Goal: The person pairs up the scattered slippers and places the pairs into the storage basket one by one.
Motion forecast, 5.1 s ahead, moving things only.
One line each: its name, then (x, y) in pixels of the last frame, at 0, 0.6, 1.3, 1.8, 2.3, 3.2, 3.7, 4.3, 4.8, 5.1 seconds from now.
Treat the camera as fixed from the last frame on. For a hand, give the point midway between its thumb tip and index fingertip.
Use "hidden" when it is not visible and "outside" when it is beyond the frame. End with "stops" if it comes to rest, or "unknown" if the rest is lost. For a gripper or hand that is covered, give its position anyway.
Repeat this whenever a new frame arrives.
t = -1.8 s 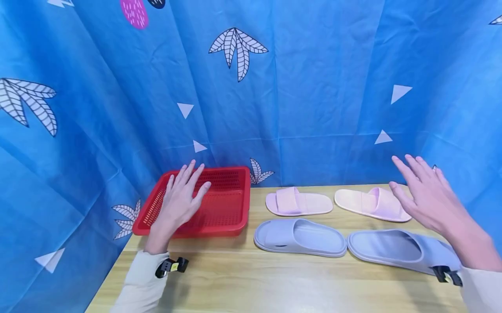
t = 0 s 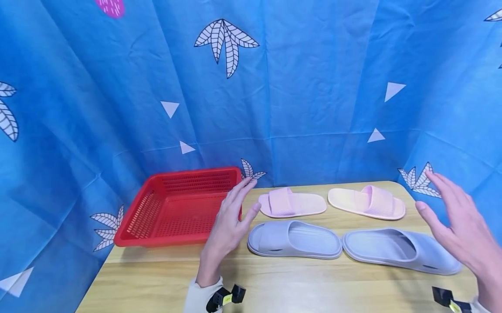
left hand: (255, 195) (266, 204) (276, 211) (282, 218) (283, 220) unknown

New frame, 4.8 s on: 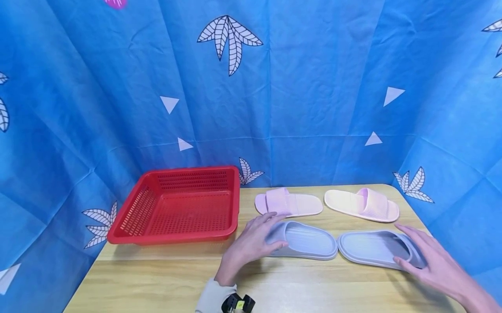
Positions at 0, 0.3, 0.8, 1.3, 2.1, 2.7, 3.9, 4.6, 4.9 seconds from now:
gray-blue slipper: (292, 240) (292, 240) (292, 239) (291, 240) (290, 242) (291, 240) (284, 207) (272, 191) (267, 188)
gray-blue slipper: (392, 250) (392, 250) (393, 249) (393, 250) (392, 253) (396, 251) (399, 207) (403, 195) (409, 193)
left hand: (286, 230) (285, 233) (285, 236) (282, 240) (282, 239) (284, 238) (273, 208) (259, 194) (254, 192)
right hand: (394, 243) (393, 245) (391, 248) (390, 251) (395, 255) (399, 254) (404, 213) (410, 203) (417, 201)

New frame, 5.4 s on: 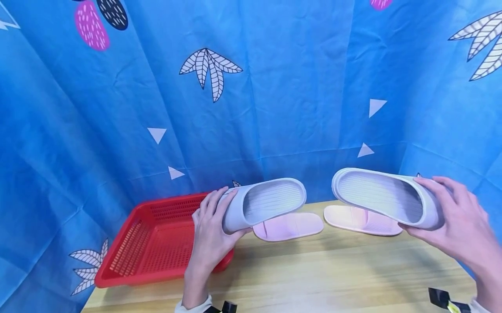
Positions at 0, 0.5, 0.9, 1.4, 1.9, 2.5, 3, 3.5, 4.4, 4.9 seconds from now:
gray-blue slipper: (252, 206) (251, 207) (251, 206) (252, 207) (255, 207) (260, 209) (263, 210) (267, 212) (272, 215) (275, 216)
gray-blue slipper: (398, 200) (390, 201) (382, 201) (375, 203) (374, 203) (364, 207) (355, 208) (346, 210) (339, 213) (335, 214)
left hand: (240, 212) (239, 213) (238, 213) (239, 213) (241, 214) (247, 216) (251, 217) (254, 218) (260, 220) (264, 221)
right hand: (410, 207) (405, 208) (394, 210) (390, 209) (388, 210) (373, 213) (366, 211) (355, 216) (348, 217) (343, 219)

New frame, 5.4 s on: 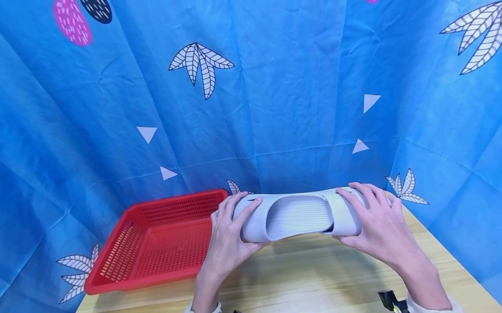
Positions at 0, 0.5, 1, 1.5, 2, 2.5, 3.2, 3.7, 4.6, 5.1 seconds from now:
gray-blue slipper: (274, 217) (271, 219) (269, 219) (271, 219) (279, 221) (282, 222) (284, 224) stops
gray-blue slipper: (329, 213) (330, 214) (330, 216) (328, 216) (319, 218) (317, 219) (311, 221) (308, 222) stops
left hand: (263, 223) (259, 224) (256, 224) (259, 225) (267, 227) (270, 228) (276, 230) (277, 230) (281, 231) (281, 229)
right hand: (333, 216) (327, 220) (340, 219) (341, 220) (334, 221) (332, 222) (324, 225) (322, 225) stops

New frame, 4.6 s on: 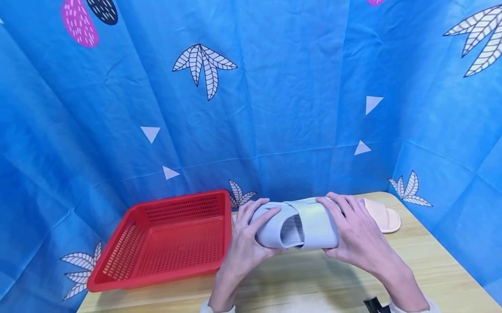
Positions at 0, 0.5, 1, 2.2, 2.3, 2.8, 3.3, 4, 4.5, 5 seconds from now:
left hand: (281, 231) (281, 229) (279, 232) (219, 236) (214, 237) (189, 245) (174, 252) (159, 266) (161, 273) (160, 273)

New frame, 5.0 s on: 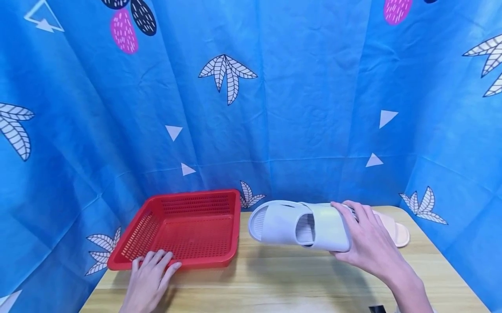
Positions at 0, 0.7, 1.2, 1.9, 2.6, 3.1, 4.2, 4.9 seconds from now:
gray-blue slipper: (300, 223) (300, 224) (284, 219) (259, 213) (228, 207) (209, 210) (179, 231) (169, 242)
gray-blue slipper: (317, 226) (318, 227) (300, 222) (275, 217) (242, 211) (222, 212) (192, 231) (186, 242)
right hand: (330, 230) (328, 231) (311, 225) (285, 219) (252, 211) (231, 212) (198, 230) (195, 245)

